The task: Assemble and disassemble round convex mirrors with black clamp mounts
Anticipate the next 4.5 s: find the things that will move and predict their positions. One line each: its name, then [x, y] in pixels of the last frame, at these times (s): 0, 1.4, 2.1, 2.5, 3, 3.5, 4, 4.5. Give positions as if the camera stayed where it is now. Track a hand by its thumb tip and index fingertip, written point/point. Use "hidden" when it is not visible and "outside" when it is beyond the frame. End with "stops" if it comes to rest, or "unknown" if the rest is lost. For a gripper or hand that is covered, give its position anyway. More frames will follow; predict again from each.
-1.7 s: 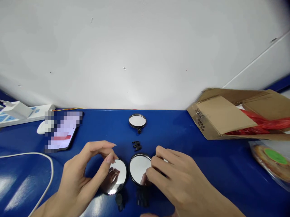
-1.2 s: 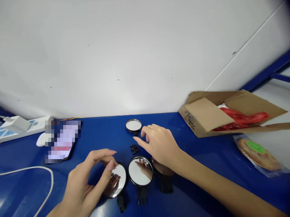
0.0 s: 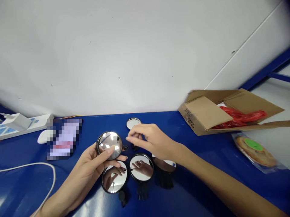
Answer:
round convex mirror with black rim: [110, 145] [110, 153] [108, 155] [110, 161] [106, 172] [107, 156] [115, 154] [115, 166]
black clamp mount: [135, 143] [138, 147] [133, 147] [136, 153] [137, 162] [127, 151] [133, 155] [126, 175]
left hand: [115, 145]/[117, 146] [117, 152]/[115, 159] [117, 153]/[120, 148] [120, 158]/[126, 154] [120, 175]/[125, 165] [119, 160]/[116, 157] [123, 163]/[118, 137] [117, 181]/[124, 151]
right hand: [126, 141]/[129, 142] [139, 150]/[134, 148] [137, 150]/[131, 144] [140, 154]/[134, 148] [140, 165]/[132, 156] [134, 151]/[124, 144] [137, 157]/[134, 154] [131, 176]/[130, 175]

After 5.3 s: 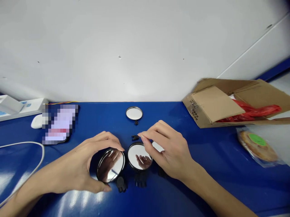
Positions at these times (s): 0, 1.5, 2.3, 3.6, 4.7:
round convex mirror with black rim: [134, 113] [134, 113] [134, 113] [110, 142] [110, 141]
black clamp mount: [135, 137] [159, 125] [158, 120] [134, 141] [137, 139]
left hand: [107, 182]/[125, 156] [107, 172]/[119, 138] [109, 150]/[122, 137] [107, 133]/[115, 128] [117, 140]/[113, 138]
right hand: [145, 135]/[140, 140] [153, 126]/[151, 126] [153, 108]/[147, 118] [131, 140]/[132, 141] [133, 145]/[137, 133]

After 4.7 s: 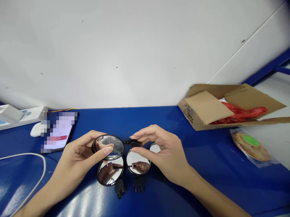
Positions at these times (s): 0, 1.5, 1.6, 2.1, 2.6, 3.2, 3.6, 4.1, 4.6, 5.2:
round convex mirror with black rim: [109, 146] [110, 155] [110, 155] [116, 143] [114, 142] [116, 154] [120, 163] [134, 150] [160, 143] [142, 161]
black clamp mount: [135, 143] [132, 148] [133, 150] [135, 144] [133, 149] [128, 177] [129, 189] [139, 173] [165, 161] [143, 183]
left hand: [115, 145]/[112, 143] [115, 157]/[116, 152] [115, 154]/[115, 150] [117, 146]/[116, 133] [110, 141]/[113, 126] [110, 140]/[115, 129] [116, 147]/[115, 126] [113, 146]/[112, 130] [115, 150]/[117, 149] [114, 150]/[116, 149]
right hand: [131, 149]/[135, 137] [131, 154]/[131, 153] [130, 157]/[130, 152] [136, 149]/[133, 146] [132, 158]/[129, 145] [124, 192]/[120, 143] [122, 209]/[114, 153] [136, 194]/[126, 137] [160, 173]/[150, 138] [139, 212]/[136, 158]

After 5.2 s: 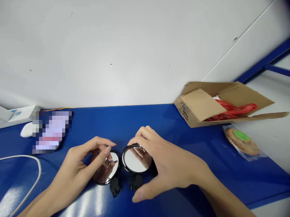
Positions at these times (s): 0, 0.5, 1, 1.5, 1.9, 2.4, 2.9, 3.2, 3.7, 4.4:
left hand: [109, 149]/[112, 148] [110, 150]/[113, 148] [110, 149]/[112, 146] [111, 148]/[111, 139] [111, 145]/[111, 138] [113, 153]/[114, 144] [113, 153]/[115, 145] [114, 153]/[115, 145] [115, 154]/[117, 147] [110, 150]/[119, 146]
right hand: [134, 210]/[132, 156] [127, 201]/[129, 156] [129, 204]/[125, 150] [133, 201]/[120, 145] [134, 197]/[120, 147] [135, 200]/[119, 149] [138, 195]/[118, 149] [139, 194]/[119, 149] [138, 199]/[122, 139] [147, 133]/[134, 122]

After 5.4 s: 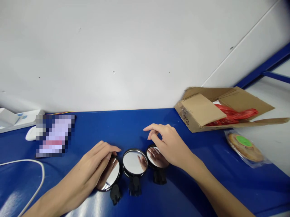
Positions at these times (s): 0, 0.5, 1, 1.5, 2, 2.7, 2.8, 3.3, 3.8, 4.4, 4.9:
left hand: [109, 154]/[121, 154] [111, 154]/[121, 152] [112, 155]/[122, 150] [114, 156]/[122, 151] [113, 156]/[121, 151] [114, 157]/[123, 152] [114, 157]/[123, 152] [115, 156]/[124, 152] [113, 156]/[122, 151] [117, 210]/[123, 152] [102, 200]/[124, 151]
right hand: [153, 132]/[143, 133] [153, 131]/[144, 133] [153, 132]/[145, 133] [153, 131]/[145, 133] [153, 131]/[145, 132] [151, 131]/[145, 134] [151, 131]/[146, 134] [150, 131]/[145, 134] [150, 132]/[146, 135] [148, 146]/[142, 141] [148, 142]/[144, 140]

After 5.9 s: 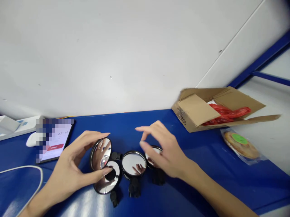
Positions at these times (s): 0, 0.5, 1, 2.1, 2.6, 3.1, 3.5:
round convex mirror with black rim: [101, 155] [95, 164] [94, 172] [117, 126] [123, 125] [115, 128] [115, 128]
black clamp mount: [116, 156] [107, 167] [109, 185] [132, 130] stops
left hand: [107, 163]/[107, 137] [108, 162]/[109, 143] [104, 174]/[110, 168] [105, 152]/[90, 122] [106, 152]/[96, 128] [108, 153]/[100, 130] [108, 153]/[104, 132]
right hand: [142, 142]/[136, 131] [105, 166]/[117, 167] [104, 192]/[117, 183] [127, 131]/[130, 133] [127, 133]/[131, 133] [120, 136]/[124, 136] [124, 132]/[124, 131]

